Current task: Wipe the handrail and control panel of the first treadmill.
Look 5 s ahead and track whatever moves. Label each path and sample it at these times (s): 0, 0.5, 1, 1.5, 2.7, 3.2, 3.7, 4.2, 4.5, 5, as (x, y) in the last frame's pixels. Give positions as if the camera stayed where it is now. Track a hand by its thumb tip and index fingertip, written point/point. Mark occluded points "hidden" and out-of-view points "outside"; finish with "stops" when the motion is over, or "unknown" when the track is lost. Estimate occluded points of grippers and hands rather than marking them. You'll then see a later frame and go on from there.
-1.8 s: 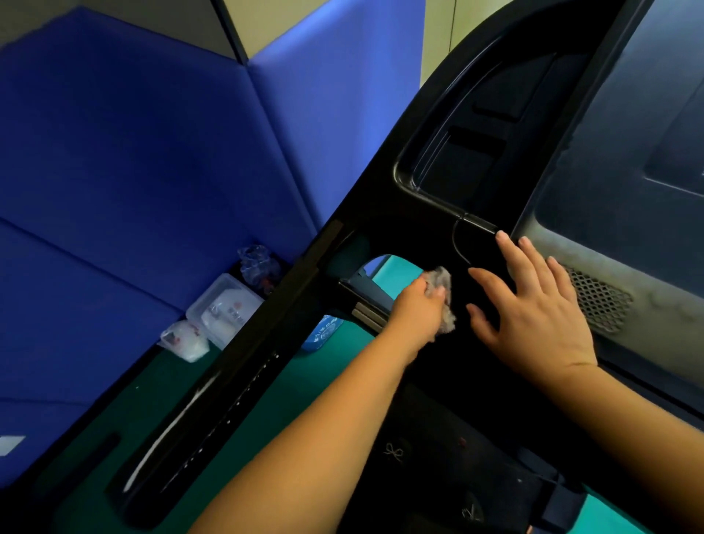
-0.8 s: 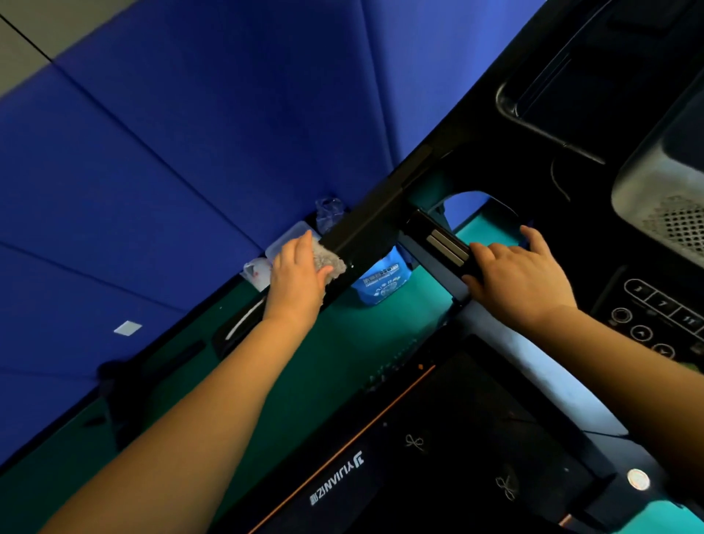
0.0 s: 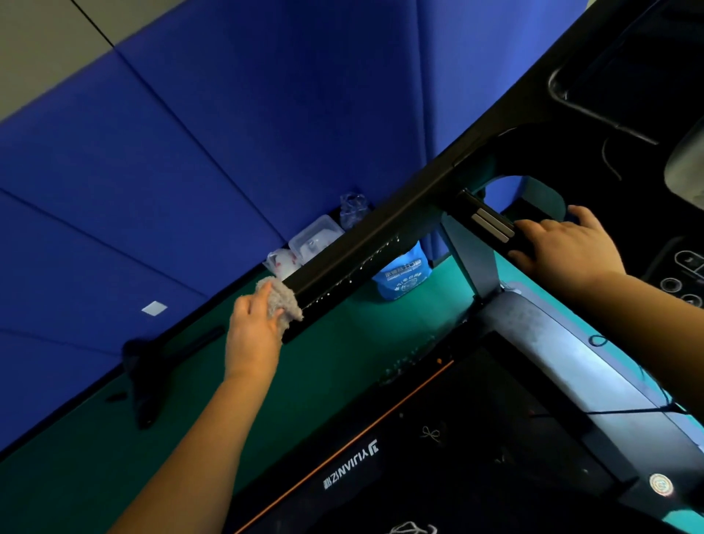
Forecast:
grey cleaning cloth: (282, 299) (372, 218) (412, 218) (408, 303) (369, 281) (383, 248) (367, 276) (371, 229) (323, 235) (268, 228)
left hand: (275, 307)/(268, 282) (357, 236)/(370, 200) (401, 245)/(403, 243) (413, 280)/(420, 280) (286, 294)/(282, 306) (287, 298)/(292, 297) (290, 299)/(291, 298) (291, 302)/(290, 291) (275, 306)/(288, 296) (266, 203)/(292, 207)
right hand: (512, 251)/(525, 227) (514, 255)/(526, 227) (514, 253)/(528, 227) (470, 267)/(467, 244) (381, 285)/(388, 290) (380, 250)/(391, 247) (365, 281)/(371, 277) (376, 224)/(384, 209) (316, 228)/(335, 209) (251, 212)/(259, 220)

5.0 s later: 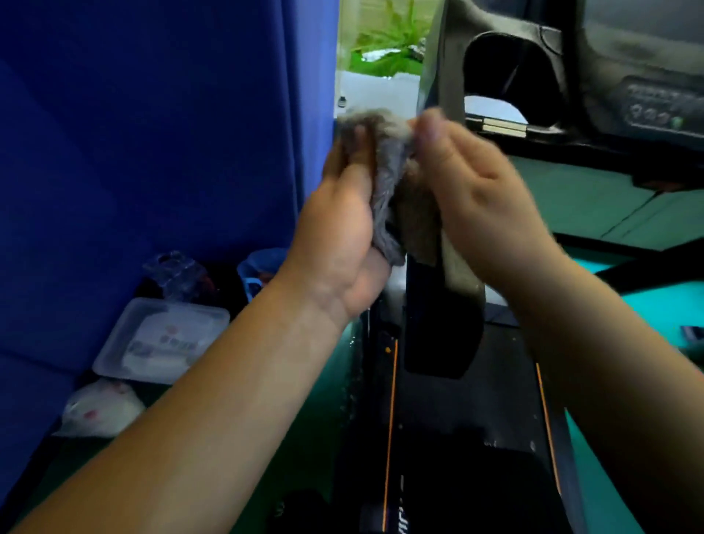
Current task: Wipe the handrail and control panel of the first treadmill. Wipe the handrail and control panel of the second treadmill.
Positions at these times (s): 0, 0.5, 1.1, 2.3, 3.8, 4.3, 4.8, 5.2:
grey cleaning cloth: (391, 182) (414, 305) (423, 263) (415, 115) (421, 390) (346, 460) outside outside
left hand: (365, 137)/(401, 134) (418, 295)/(424, 263) (402, 257)/(397, 227) (411, 107)/(418, 115) (413, 336)/(463, 366) (369, 448)/(366, 440) outside outside
right hand: (415, 125)/(381, 165) (451, 218)/(458, 197) (450, 219)/(464, 199) (449, 222)/(456, 201) (456, 213)/(464, 201) (472, 446)/(478, 419) outside unknown

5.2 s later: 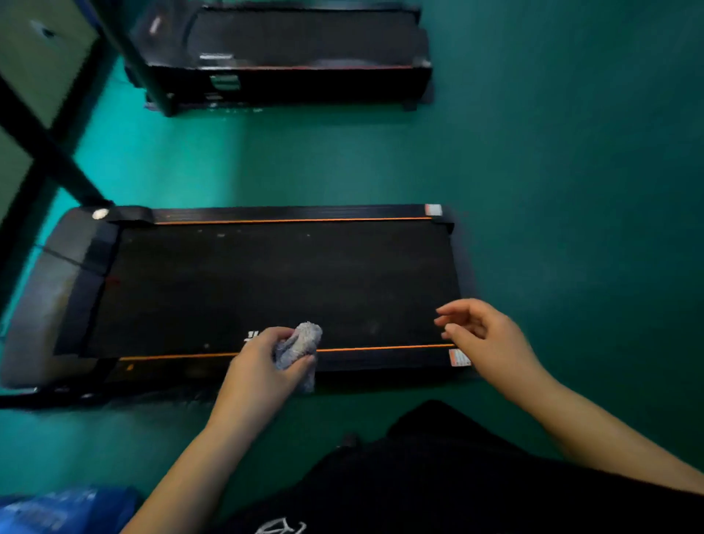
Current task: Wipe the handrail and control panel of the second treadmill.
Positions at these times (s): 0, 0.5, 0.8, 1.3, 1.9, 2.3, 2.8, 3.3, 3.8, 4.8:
grey cleaning cloth: (300, 347) (529, 254) (636, 197) (621, 92) outside outside outside outside outside outside
left hand: (312, 358)/(300, 334) (540, 257)/(522, 239) (651, 201)/(627, 186) (635, 91)/(612, 86) outside outside outside outside outside outside
right hand: (446, 328)/(436, 313) (674, 273)/(676, 258) outside outside outside outside outside outside outside outside

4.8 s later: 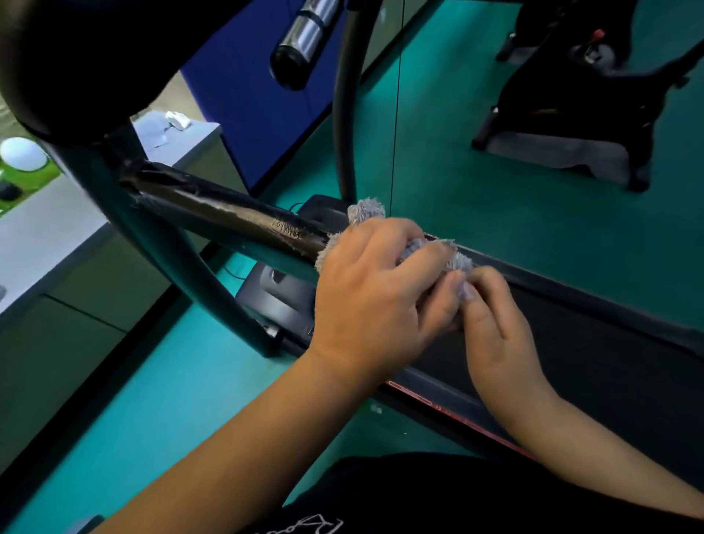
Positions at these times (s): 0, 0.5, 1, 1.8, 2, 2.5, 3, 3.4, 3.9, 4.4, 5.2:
grey cleaning cloth: (391, 242) (246, 194) (171, 169) (184, 179) (166, 179) (264, 257) (163, 193) (306, 252) (434, 341) (507, 346) (353, 253)
left hand: (450, 259)/(437, 249) (252, 191)/(268, 190) (169, 165)/(190, 167) (171, 183)/(172, 160) (155, 192)/(132, 177) (250, 256)/(238, 247) (146, 195)/(132, 194) (298, 258)/(255, 247) (424, 338)/(395, 310) (450, 361)/(433, 339) (416, 250)/(403, 268)
right hand: (459, 285)/(444, 293) (452, 277)/(443, 286) (451, 280)/(445, 286) (454, 274)/(447, 292) (453, 275)/(446, 295) (445, 271)/(447, 297) (446, 274)/(458, 303) (459, 279)/(453, 299) (485, 334)/(460, 320) (540, 296)/(479, 318) (358, 222)/(322, 242)

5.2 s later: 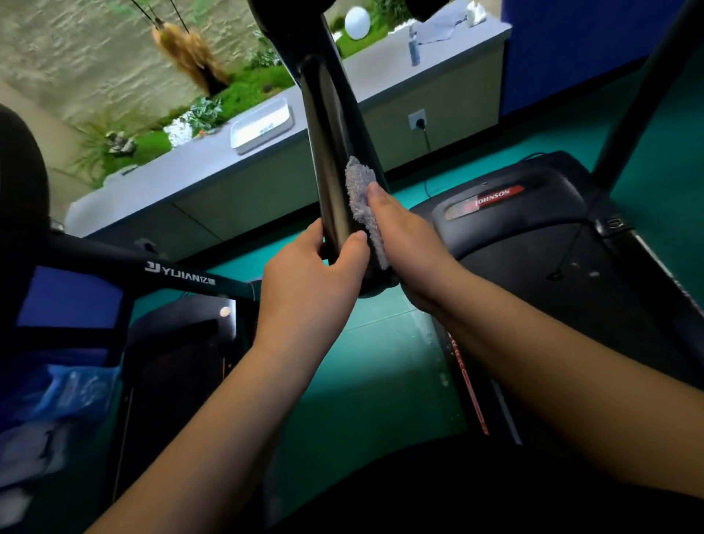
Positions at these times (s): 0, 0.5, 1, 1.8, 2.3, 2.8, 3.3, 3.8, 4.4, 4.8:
grey cleaning cloth: (364, 207) (338, 132) (321, 68) (380, 253) (401, 316) (467, 133) outside outside outside (405, 25)
left hand: (356, 227)/(360, 239) (362, 224)/(356, 238) (365, 222)/(354, 239) (349, 219)/(351, 234) (345, 221)/(344, 257) (354, 181)/(332, 202) (349, 180)/(313, 169) stops
right hand: (367, 181)/(356, 184) (336, 113)/(326, 125) (321, 50)/(324, 85) (373, 201)/(345, 233) (414, 253)/(361, 295) (485, 66)/(454, 77) outside (476, 28)/outside (490, 7)/outside (433, 45)/outside

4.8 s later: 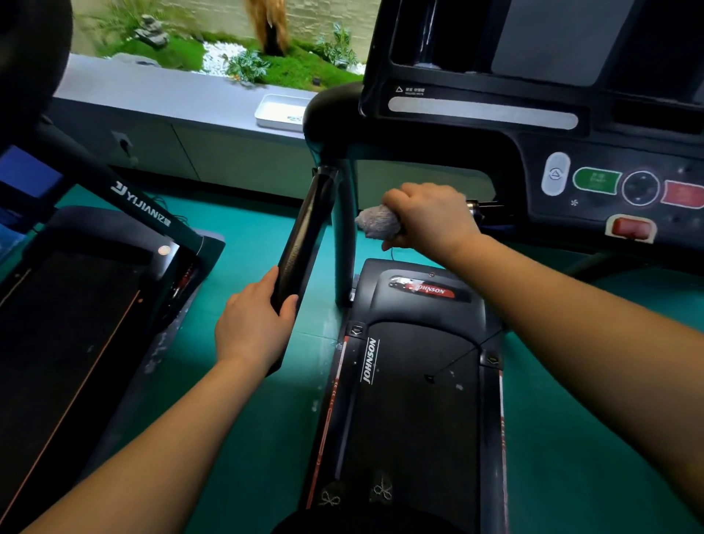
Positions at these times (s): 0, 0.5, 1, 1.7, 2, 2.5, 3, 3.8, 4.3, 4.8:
grey cleaning cloth: (380, 222) (442, 218) (438, 218) (381, 218) (372, 225) (438, 219) (433, 218) (462, 174) (360, 78) (376, 72)
left hand: (290, 293)/(274, 266) (290, 293)/(272, 266) (290, 293)/(275, 264) (291, 293)/(276, 265) (291, 292)/(275, 266) (291, 292)/(276, 265) (291, 291)/(276, 264) (458, 165)/(451, 163) (379, 88)/(364, 95) (392, 63)/(362, 30)
right hand: (387, 246)/(395, 207) (454, 242)/(454, 199) (465, 220)/(461, 201) (388, 242)/(399, 209) (386, 240)/(388, 211) (461, 228)/(456, 198) (430, 241)/(447, 206) (514, 140)/(442, 160) (549, 132)/(553, 94) (545, 127)/(551, 93)

